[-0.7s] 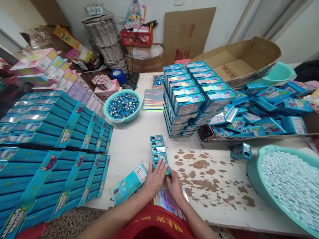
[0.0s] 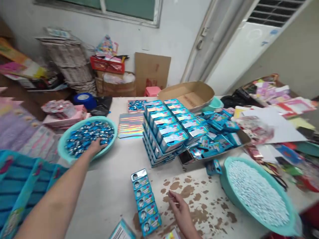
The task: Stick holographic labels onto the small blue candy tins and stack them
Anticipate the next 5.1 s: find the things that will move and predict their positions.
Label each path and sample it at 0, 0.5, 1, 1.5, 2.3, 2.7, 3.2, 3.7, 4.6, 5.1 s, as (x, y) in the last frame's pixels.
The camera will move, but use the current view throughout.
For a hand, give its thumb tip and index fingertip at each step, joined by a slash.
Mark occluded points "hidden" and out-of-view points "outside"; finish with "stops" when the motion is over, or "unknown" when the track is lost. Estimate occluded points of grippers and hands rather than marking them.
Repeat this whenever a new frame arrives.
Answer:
handful of blue metal caps: hidden (92, 145) (152, 191) (147, 199) (159, 186) (158, 185) (153, 194) (161, 189) hidden hidden
right hand: (169, 198)/(168, 192) (160, 178)/(160, 174) (155, 178)/(146, 178) (146, 193)/(146, 189) (155, 185)/(154, 181) (152, 182)/(152, 180) (147, 191)/(146, 191) (153, 187)/(156, 188) (143, 193)/(144, 193) (141, 191)/(142, 192)

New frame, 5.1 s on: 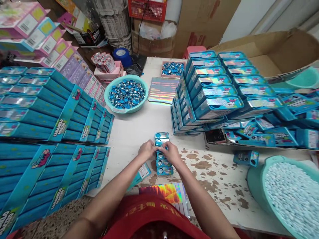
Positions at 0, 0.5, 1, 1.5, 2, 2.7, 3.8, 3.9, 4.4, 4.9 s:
left hand: (158, 146)/(155, 144) (159, 155)/(161, 155) (161, 154)/(154, 146) (161, 154)/(155, 143) (162, 152)/(156, 143) (161, 162)/(159, 162) (157, 141)/(156, 140) (157, 136)/(154, 135) (133, 105)/(134, 103) (129, 104)/(127, 104)
right hand: (161, 145)/(161, 146) (170, 153)/(167, 153) (172, 161)/(177, 160) (163, 160)/(165, 156) (162, 159)/(162, 156) (164, 160)/(170, 156) (160, 142)/(167, 138) (160, 136)/(167, 133) (160, 134)/(164, 130) (163, 133)/(168, 129)

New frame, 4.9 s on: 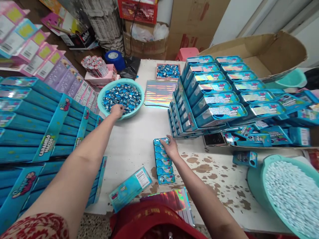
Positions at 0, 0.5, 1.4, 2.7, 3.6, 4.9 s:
small round blue cap: hidden (161, 159) (178, 184) hidden (115, 129) (115, 129)
holographic label strip: hidden hidden hidden hidden (185, 199) (169, 187)
left hand: (125, 110)/(124, 110) (163, 157)/(162, 155) (160, 179)/(157, 174) (126, 121)/(125, 120) (181, 202)/(184, 196) (169, 191)/(167, 192)
right hand: (162, 139)/(167, 135) (163, 152)/(160, 153) (182, 191)/(182, 188) (186, 183)/(185, 180) (186, 194)/(186, 198) (173, 188)/(173, 187)

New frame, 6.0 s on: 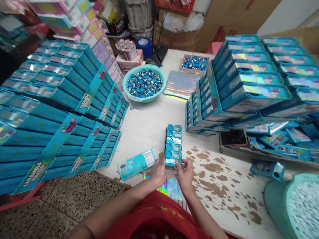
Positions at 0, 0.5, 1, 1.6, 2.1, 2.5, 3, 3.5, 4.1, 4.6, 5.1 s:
small round blue cap: (132, 108) (136, 101) (140, 92) hidden hidden hidden hidden hidden hidden hidden hidden
holographic label strip: hidden hidden hidden hidden hidden hidden (181, 185) (180, 174) (172, 154) stops
left hand: (164, 167)/(167, 154) (133, 109)/(135, 109) (141, 94)/(141, 90) (175, 181)/(176, 183) (174, 178)/(174, 183) (174, 179)/(175, 183) (175, 178)/(175, 182) (178, 173)/(178, 175) (165, 150)/(167, 148) (162, 153)/(163, 147) (167, 175)/(168, 174)
right hand: (177, 159)/(180, 160) (187, 172)/(187, 173) (181, 176)/(181, 172) (185, 179)/(182, 179) (181, 190)/(178, 181) (180, 187)/(177, 179) (182, 188)/(180, 189) (182, 171)/(182, 174) (175, 152)/(180, 153) (177, 153)/(179, 153) (187, 167)/(186, 165)

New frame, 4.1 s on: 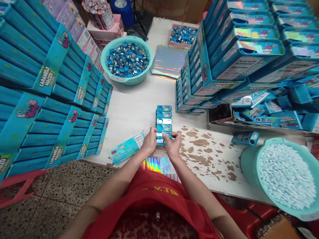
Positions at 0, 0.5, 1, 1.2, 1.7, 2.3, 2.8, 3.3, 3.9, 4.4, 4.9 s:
holographic label strip: hidden hidden hidden hidden (171, 159) (169, 157) (161, 128) stops
holographic label strip: hidden hidden hidden hidden hidden hidden hidden hidden hidden (168, 160) (166, 149)
left hand: (155, 132)/(157, 131) (152, 136)/(153, 131) (159, 156)/(159, 155) (164, 160)/(163, 160) (162, 156)/(162, 160) (169, 158)/(168, 159) (155, 126)/(156, 125) (153, 132)/(153, 131) (158, 159)/(159, 161) (158, 158)/(159, 160) (164, 152)/(163, 155)
right hand: (165, 133)/(170, 134) (167, 134)/(169, 134) (177, 145)/(176, 144) (170, 160)/(168, 157) (169, 165)/(166, 161) (172, 155)/(174, 158) (165, 126)/(166, 128) (173, 127)/(175, 126) (165, 163)/(162, 158) (165, 166)/(165, 168) (168, 148)/(170, 150)

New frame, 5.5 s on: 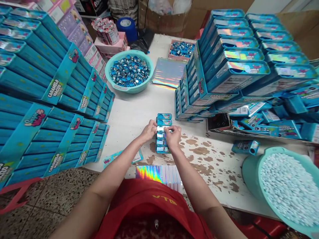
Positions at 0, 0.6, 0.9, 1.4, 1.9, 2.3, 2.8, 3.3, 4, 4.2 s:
holographic label strip: hidden hidden hidden hidden (164, 178) (162, 147) (163, 121) (165, 123) stops
left hand: (156, 128)/(157, 126) (154, 164)/(155, 163) (156, 169)/(157, 168) (154, 168)/(157, 170) (156, 165)/(157, 168) (159, 150)/(161, 150) (156, 120)/(158, 118) (153, 135)/(154, 135) (152, 167)/(153, 170) (152, 167)/(153, 170)
right hand: (166, 127)/(168, 129) (173, 155)/(174, 153) (162, 170)/(161, 166) (162, 174)/(159, 168) (163, 176)/(164, 179) (165, 147)/(167, 149) (165, 121)/(167, 122) (175, 123)/(177, 121) (158, 172)/(154, 168) (157, 175)/(154, 172)

